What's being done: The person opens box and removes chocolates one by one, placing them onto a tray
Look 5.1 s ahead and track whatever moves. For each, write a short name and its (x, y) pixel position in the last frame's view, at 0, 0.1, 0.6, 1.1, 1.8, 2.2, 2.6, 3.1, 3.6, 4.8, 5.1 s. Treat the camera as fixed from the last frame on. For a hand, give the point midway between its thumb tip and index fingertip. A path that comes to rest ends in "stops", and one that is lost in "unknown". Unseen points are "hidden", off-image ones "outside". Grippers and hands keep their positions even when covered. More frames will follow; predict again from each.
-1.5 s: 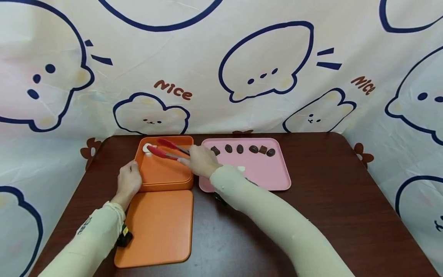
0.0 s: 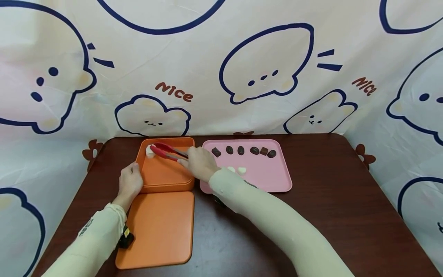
red-tipped metal tongs: (172, 153) (173, 154) (181, 158) (193, 162) (226, 170) (240, 171) (261, 171) (276, 174) (281, 178) (276, 171) (278, 170)
white heart-shaped chocolate: (150, 148) (150, 149) (152, 154) (165, 155) (196, 160) (212, 160) (232, 158) (250, 160) (254, 165) (254, 159) (256, 158)
right hand: (179, 163) (180, 163) (188, 167) (202, 172) (233, 177) (248, 181) (268, 181) (283, 184) (290, 189) (285, 179) (286, 178)

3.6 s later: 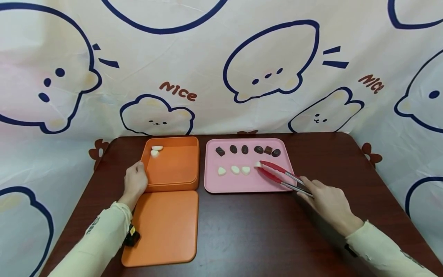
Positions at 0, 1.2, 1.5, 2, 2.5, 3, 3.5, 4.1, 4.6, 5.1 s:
red-tipped metal tongs: (285, 178) (281, 171) (283, 169) (280, 178) (284, 171) (279, 168) (263, 164) (238, 161) (216, 157) (191, 157)
right hand: (295, 188) (290, 178) (291, 177) (289, 186) (292, 179) (285, 175) (269, 177) (244, 171) (224, 167) (200, 167)

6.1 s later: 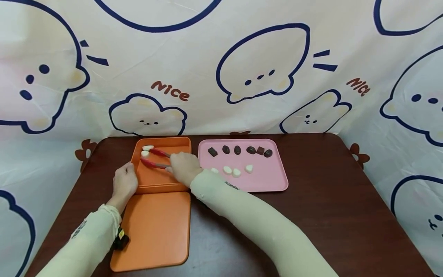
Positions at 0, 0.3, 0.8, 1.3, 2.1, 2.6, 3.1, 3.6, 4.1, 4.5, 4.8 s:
red-tipped metal tongs: (162, 160) (161, 161) (163, 160) (170, 161) (188, 162) (209, 164) (232, 168) (251, 172) (270, 173) (284, 178) (288, 183)
white rounded chocolate: (145, 153) (145, 153) (147, 153) (149, 152) (163, 153) (183, 153) (204, 154) (223, 155) (243, 156) (259, 160) (262, 165)
right hand: (167, 168) (164, 168) (169, 168) (177, 169) (196, 171) (219, 177) (239, 178) (257, 182) (277, 183) (290, 189) (293, 194)

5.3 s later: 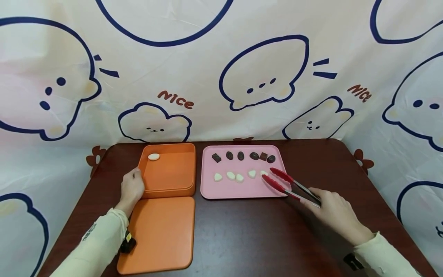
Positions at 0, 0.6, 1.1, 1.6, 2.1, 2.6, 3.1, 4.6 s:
red-tipped metal tongs: (294, 188) (277, 179) (254, 175) (226, 170) (201, 164) (184, 163) (176, 162) (176, 164)
right hand: (298, 196) (282, 187) (259, 184) (232, 181) (208, 171) (191, 168) (181, 163) (182, 169)

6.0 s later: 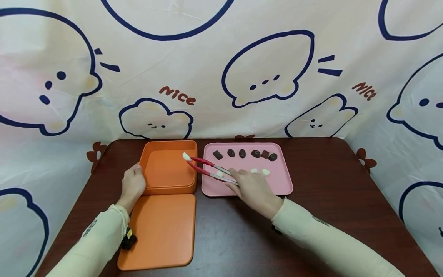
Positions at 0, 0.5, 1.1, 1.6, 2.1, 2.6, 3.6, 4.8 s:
red-tipped metal tongs: (215, 171) (233, 172) (263, 176) (286, 181) (300, 189) (300, 189) (310, 180) (315, 177)
white oval chocolate: (186, 156) (204, 154) (234, 156) (260, 159) (275, 166) (275, 169) stops
right hand: (223, 178) (241, 182) (271, 186) (292, 191) (307, 196) (308, 197) (315, 189) (319, 188)

